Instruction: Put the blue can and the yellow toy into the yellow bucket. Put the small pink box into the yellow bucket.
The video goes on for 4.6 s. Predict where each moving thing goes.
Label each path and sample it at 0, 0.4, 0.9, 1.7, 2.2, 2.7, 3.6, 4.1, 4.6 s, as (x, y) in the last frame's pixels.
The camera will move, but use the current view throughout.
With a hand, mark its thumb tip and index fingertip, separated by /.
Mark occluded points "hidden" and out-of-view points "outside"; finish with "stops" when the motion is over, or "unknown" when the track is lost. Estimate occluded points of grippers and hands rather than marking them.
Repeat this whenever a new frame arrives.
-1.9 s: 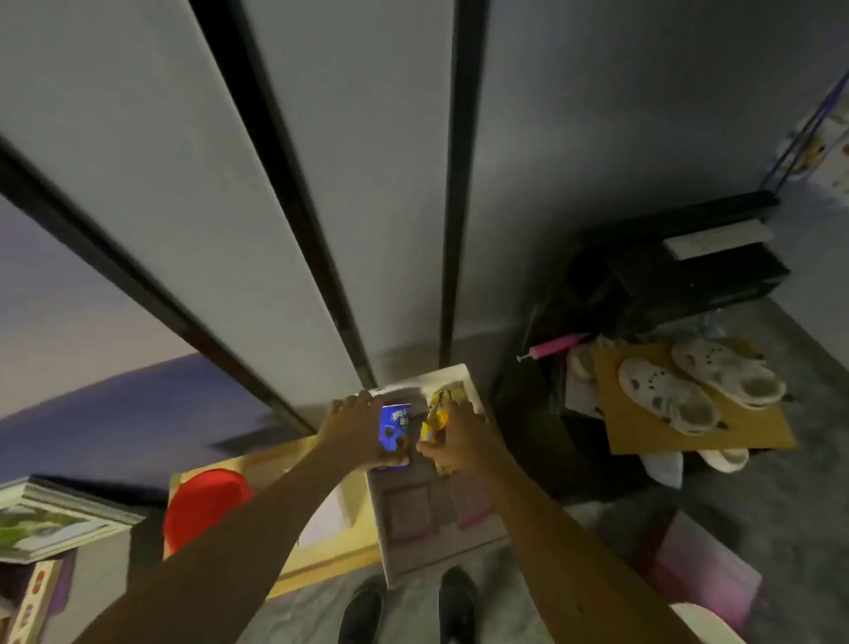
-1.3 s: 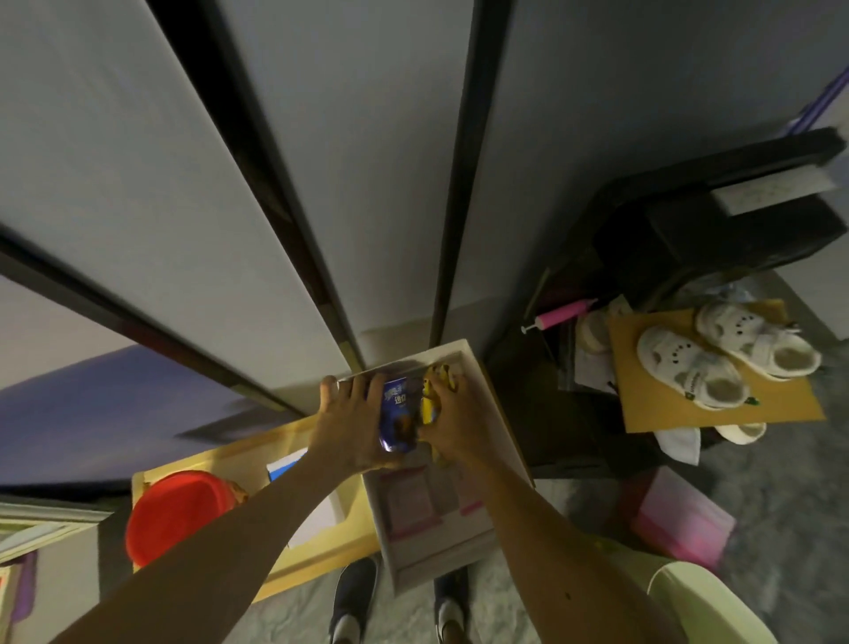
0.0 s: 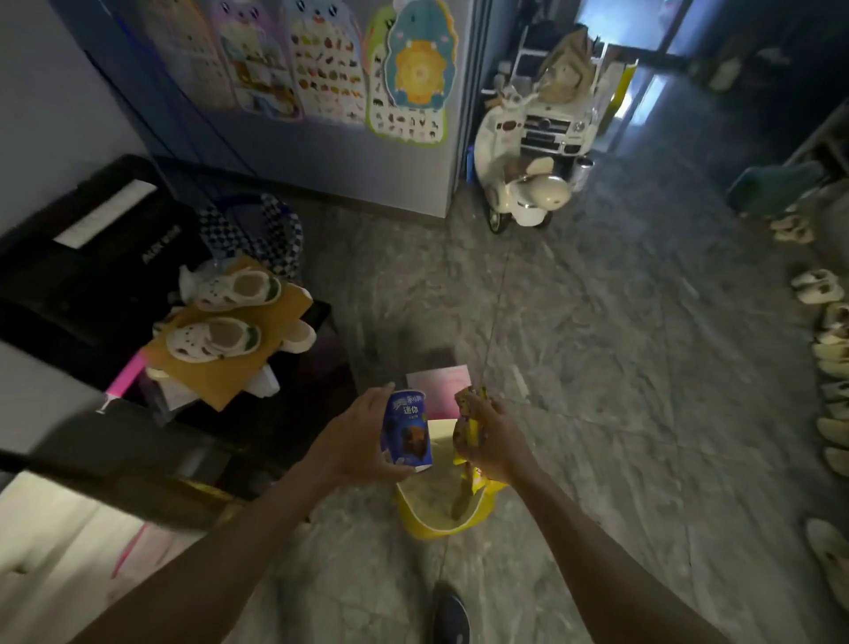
blue can: (407, 428) (420, 457) (424, 472) (425, 480) stops
yellow crinkled toy packet: (471, 438) (463, 480) (451, 477) (448, 499) stops
small pink zip pouch: (93, 642) (93, 642) (93, 642) (93, 642) (93, 642) (93, 642) (98, 619) (77, 619) outside
small pink zip pouch: (135, 568) (135, 568) (135, 568) (135, 568) (135, 568) (135, 568) (142, 566) (146, 557) outside
left hand: (421, 468)/(391, 382) (438, 479)/(417, 419) (439, 482)/(419, 425) (353, 328)/(327, 242) (26, 442)/outside outside (103, 588)/(66, 627) (107, 589)/(50, 637) outside
right hand: (454, 448)/(459, 401) (452, 467)/(459, 438) (442, 476)/(457, 448) (424, 337)/(491, 258) (149, 384)/(191, 270) outside (108, 593)/(134, 544) (132, 589)/(147, 551) outside

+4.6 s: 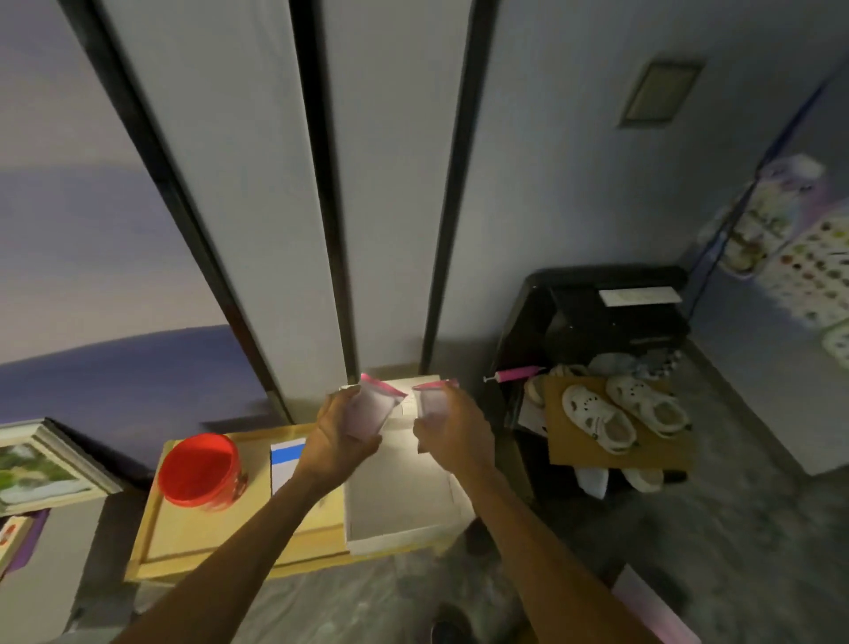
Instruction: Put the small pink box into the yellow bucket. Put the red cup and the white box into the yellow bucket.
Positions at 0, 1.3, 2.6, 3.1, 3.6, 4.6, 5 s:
small pink zip pouch: (373, 408) outside hidden hidden hidden hidden hidden
small pink zip pouch: (432, 401) outside outside hidden hidden hidden hidden
red cup: (202, 471) (202, 471) (202, 471) (202, 471) (202, 471) (208, 461) (197, 435)
small white box with blue stripe: (288, 465) (288, 465) (288, 465) (288, 465) (288, 465) (291, 464) (278, 433)
left hand: (386, 437)/(364, 391) outside outside (443, 557)/(405, 421) (73, 513)/(45, 435) (231, 495)/(182, 437) (216, 469)/(188, 411)
right hand: (412, 412)/(431, 396) outside outside (587, 596)/(661, 449) (168, 509)/(262, 402) (262, 493)/(306, 435) (263, 459)/(295, 408)

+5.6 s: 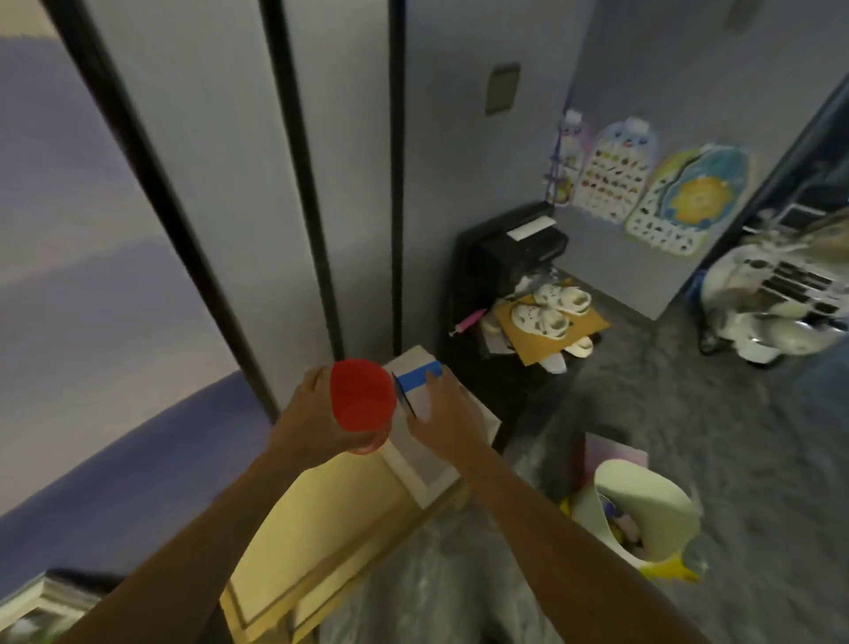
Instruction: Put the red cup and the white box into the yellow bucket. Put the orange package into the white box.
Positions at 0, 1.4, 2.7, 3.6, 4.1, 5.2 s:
red cup: (361, 400) (660, 463) (615, 495) stops
small white box with blue stripe: (421, 390) (700, 487) (651, 521) stops
left hand: (387, 442)/(349, 366) (694, 487)/(652, 425) (768, 399)/(725, 356) (814, 359)/(699, 292) outside unknown
right hand: (401, 408)/(430, 363) (689, 480)/(717, 482) (789, 420)/(826, 408) outside outside/(391, 525) unknown

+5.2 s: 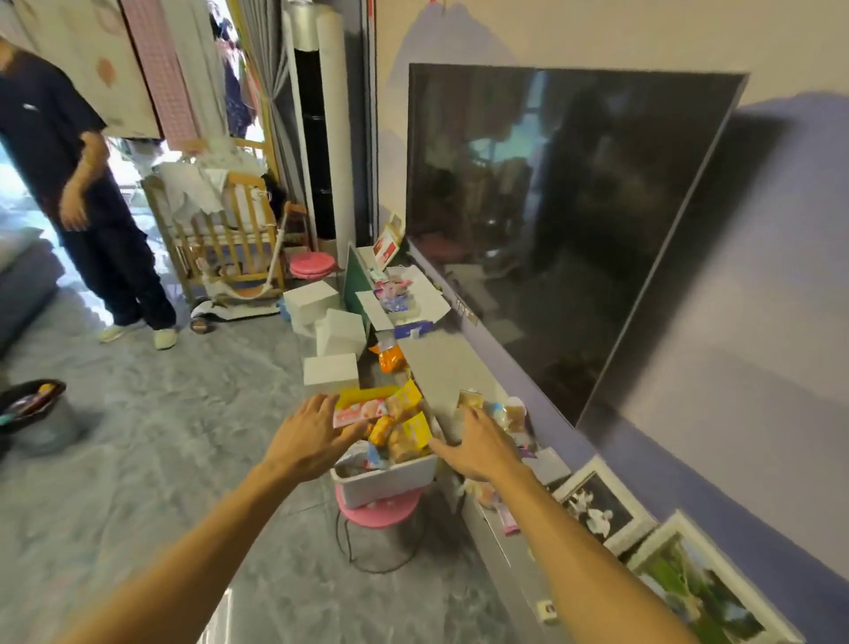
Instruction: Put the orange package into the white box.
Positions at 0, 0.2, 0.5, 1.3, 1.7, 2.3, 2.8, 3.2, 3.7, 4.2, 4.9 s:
small orange package: (378, 432) (378, 432) (378, 432) (363, 436) (366, 411) (415, 315) (561, 360) outside hidden hidden outside
small orange package: (389, 428) (389, 428) (389, 428) (381, 445) (390, 413) (442, 326) (615, 398) outside hidden hidden outside
left hand: (369, 418)/(339, 392) (369, 400)/(344, 384) (369, 384)/(352, 379) (357, 446)/(356, 431) (362, 417)/(353, 414) (409, 331)/(411, 311) (543, 379)/(564, 355) outside unknown
right hand: (428, 435)/(463, 404) (414, 408)/(442, 383) (391, 394)/(415, 385) (393, 441)/(381, 430) (391, 416)/(394, 400) (436, 335)/(451, 322) (595, 407)/(634, 400) outside unknown

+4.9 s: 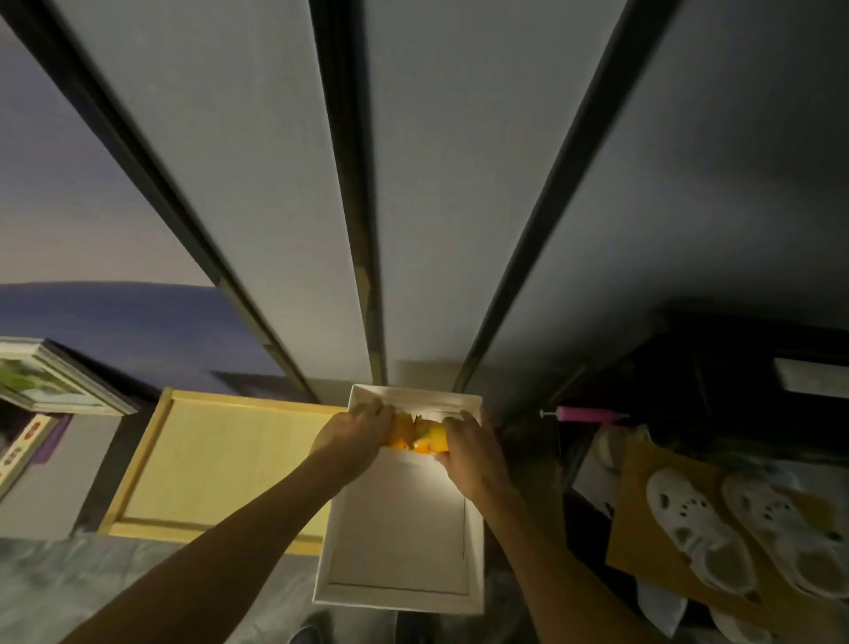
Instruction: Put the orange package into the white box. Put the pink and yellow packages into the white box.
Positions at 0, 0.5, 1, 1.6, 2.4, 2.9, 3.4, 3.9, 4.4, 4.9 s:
left hand: (379, 438)/(387, 408) (394, 448)/(387, 407) (164, 426)/(87, 338) unknown
right hand: (434, 455)/(446, 427) (419, 448)/(439, 415) (284, 388)/(336, 298) outside unknown

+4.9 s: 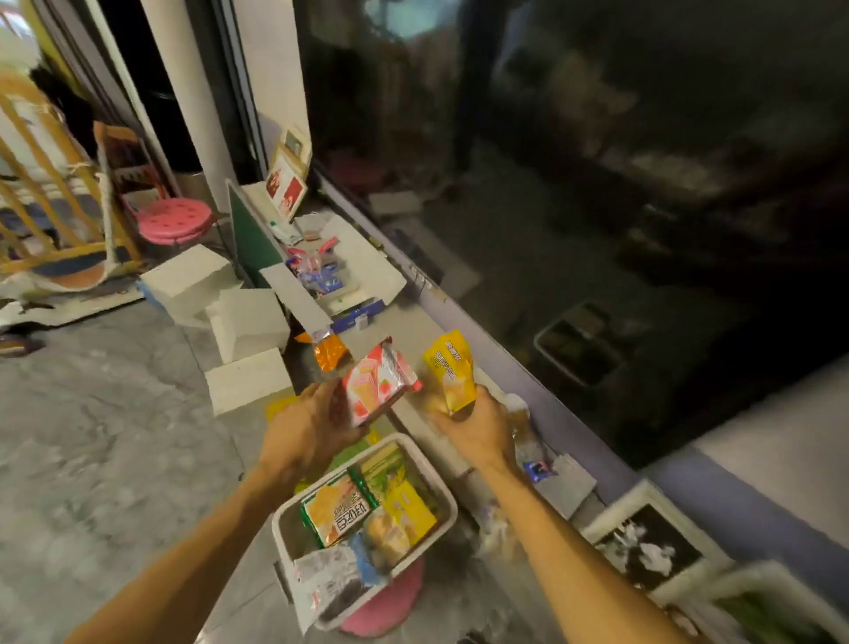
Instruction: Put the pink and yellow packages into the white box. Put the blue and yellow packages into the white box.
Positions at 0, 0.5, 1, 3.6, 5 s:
pink wafer package: (377, 382) (848, 593) hidden hidden hidden
yellow snack package: (448, 373) outside hidden hidden hidden
left hand: (376, 425)/(347, 379) outside/(783, 535) unknown
right hand: (426, 411)/(457, 401) outside unknown

